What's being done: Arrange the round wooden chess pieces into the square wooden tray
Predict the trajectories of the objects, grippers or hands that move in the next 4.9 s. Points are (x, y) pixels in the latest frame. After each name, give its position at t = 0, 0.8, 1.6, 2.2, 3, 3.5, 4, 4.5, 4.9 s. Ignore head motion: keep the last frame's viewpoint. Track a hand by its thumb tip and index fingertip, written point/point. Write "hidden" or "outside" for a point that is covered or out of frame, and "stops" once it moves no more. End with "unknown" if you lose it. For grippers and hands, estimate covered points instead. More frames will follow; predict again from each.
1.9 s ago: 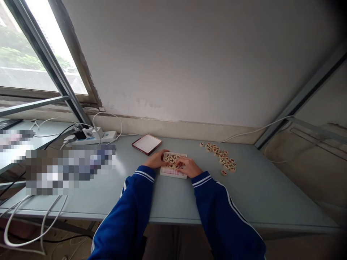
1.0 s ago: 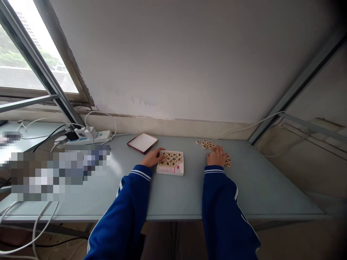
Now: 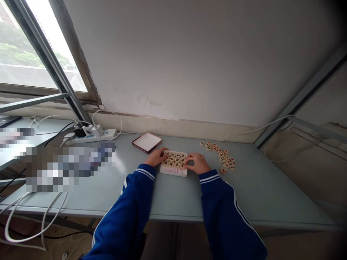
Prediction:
round wooden chess piece, dark character: hidden (211, 161) (164, 168) stops
round wooden chess piece, dark character: hidden hidden hidden (201, 154) (169, 169) stops
round wooden chess piece, dark character: hidden hidden hidden hidden hidden hidden (204, 151) (175, 170) (176, 170)
right hand: (184, 166)/(185, 166) (213, 162)/(214, 160) (166, 170)/(166, 169) (203, 154)/(202, 153) (169, 171)/(171, 171) (201, 149)/(201, 143) (204, 152)/(203, 149) (176, 171)/(178, 170) (181, 161)/(180, 160)

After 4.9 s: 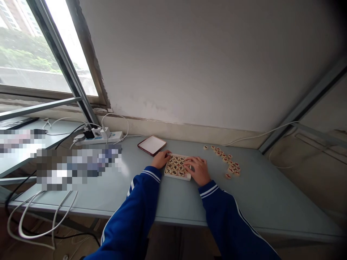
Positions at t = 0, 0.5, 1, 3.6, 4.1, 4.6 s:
round wooden chess piece, dark character: (205, 147) (202, 145) (187, 167) (188, 174) stops
round wooden chess piece, red character: (228, 176) (228, 176) (228, 176) (230, 178) (211, 167) (201, 160)
right hand: (186, 164)/(184, 163) (201, 150)/(200, 145) (189, 166)/(188, 163) (225, 175)/(230, 165) (212, 169)/(206, 162) (199, 159)/(199, 155)

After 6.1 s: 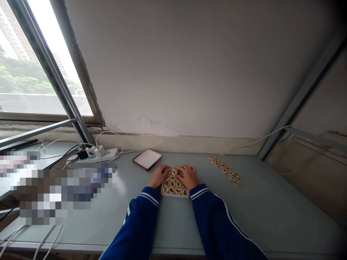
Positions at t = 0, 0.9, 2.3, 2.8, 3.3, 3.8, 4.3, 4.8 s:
round wooden chess piece, red character: hidden (204, 165) (181, 174) stops
round wooden chess piece, red character: hidden hidden (196, 166) (191, 168) (186, 174) stops
round wooden chess piece, red character: hidden hidden (213, 161) (213, 161) (213, 161) (211, 163) (204, 169) (168, 177)
round wooden chess piece, red character: hidden hidden (217, 164) (217, 164) (217, 164) (212, 165) (207, 166) (207, 165)
left hand: (170, 168)/(171, 169) (174, 172)/(172, 170) (172, 170)/(172, 170) (168, 166)/(171, 170) (169, 169)/(171, 170) (165, 168)/(167, 164) (161, 175)/(159, 182) (164, 179)/(164, 184)
right hand: (176, 176)/(174, 169) (206, 167)/(202, 164) (181, 172)/(179, 168) (190, 169)/(189, 166) (184, 173)/(182, 168) (213, 166)/(210, 161) (203, 171)/(202, 168) (169, 180)/(166, 171)

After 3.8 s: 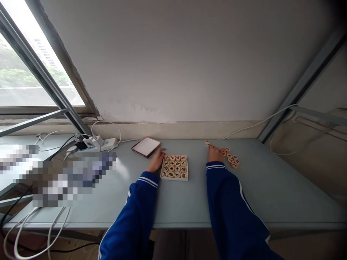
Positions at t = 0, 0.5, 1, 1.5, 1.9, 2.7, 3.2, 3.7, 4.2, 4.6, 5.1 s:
round wooden chess piece, red character: (210, 147) (202, 153) (167, 162) (168, 155) stops
round wooden chess piece, red character: (210, 149) (205, 150) (205, 149) (202, 151) (180, 159) (170, 165) (168, 156) stops
round wooden chess piece, red character: (207, 143) (207, 143) (207, 143) (207, 143) (207, 143) (207, 143) (203, 145) (201, 148) (178, 155) stops
left hand: (164, 154)/(166, 150) (160, 161)/(159, 168) (164, 164)/(163, 170) (168, 163)/(163, 170) (168, 164)/(163, 171) (164, 165)/(163, 170) (164, 164)/(164, 169) (165, 157)/(164, 162) stops
right hand: (212, 151)/(209, 146) (201, 155)/(200, 153) (168, 165)/(164, 157) (204, 154)/(201, 149) (183, 159)/(181, 153) (177, 166)/(177, 166) (200, 149)/(198, 145) (203, 148)/(202, 148) (179, 156)/(179, 156) (182, 154)/(180, 154) (214, 152)/(215, 148)

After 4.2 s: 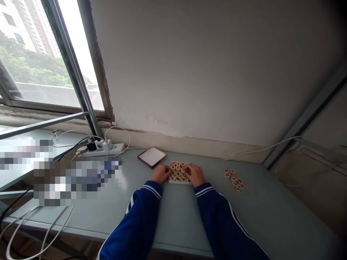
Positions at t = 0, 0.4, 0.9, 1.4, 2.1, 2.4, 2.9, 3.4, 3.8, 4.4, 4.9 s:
round wooden chess piece, red character: (227, 172) (227, 172) (219, 172) (197, 172) (193, 169) (190, 170) stops
round wooden chess piece, red character: hidden hidden hidden hidden hidden hidden hidden (201, 173) (173, 174) stops
round wooden chess piece, red character: hidden hidden hidden hidden hidden hidden hidden hidden (205, 178) (201, 175) (186, 172)
right hand: (184, 171)/(184, 171) (187, 169)/(185, 170) (219, 173)/(219, 168) (199, 172)/(195, 169) (193, 169)/(192, 166) (190, 171)/(189, 167) (191, 169)/(192, 171) (201, 171)/(199, 170) (177, 174)/(175, 169) (200, 175)/(201, 177) (185, 173)/(187, 170)

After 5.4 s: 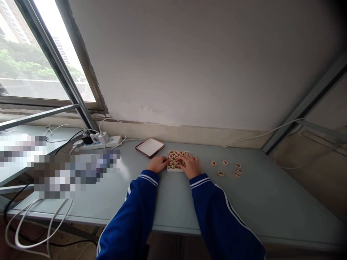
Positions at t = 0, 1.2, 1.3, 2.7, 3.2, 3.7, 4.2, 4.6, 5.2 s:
round wooden chess piece, red character: (214, 163) (183, 162) stops
round wooden chess piece, red character: (221, 173) (221, 173) (221, 173) (188, 163) (187, 163) (190, 161) stops
round wooden chess piece, red character: (225, 162) (225, 162) (225, 162) (225, 162) (225, 162) (219, 163) (199, 159) (175, 162) (174, 162)
round wooden chess piece, red character: (237, 175) (237, 175) (237, 175) (237, 175) (237, 175) (237, 175) (237, 175) (237, 175) (207, 164)
right hand: (177, 164)/(178, 162) (185, 162)/(182, 158) (183, 163)/(180, 158) (188, 163)/(186, 159) (186, 162)/(188, 160) (219, 165)/(218, 160) (199, 161)/(199, 156) (174, 163)/(174, 159) (207, 167)/(205, 166)

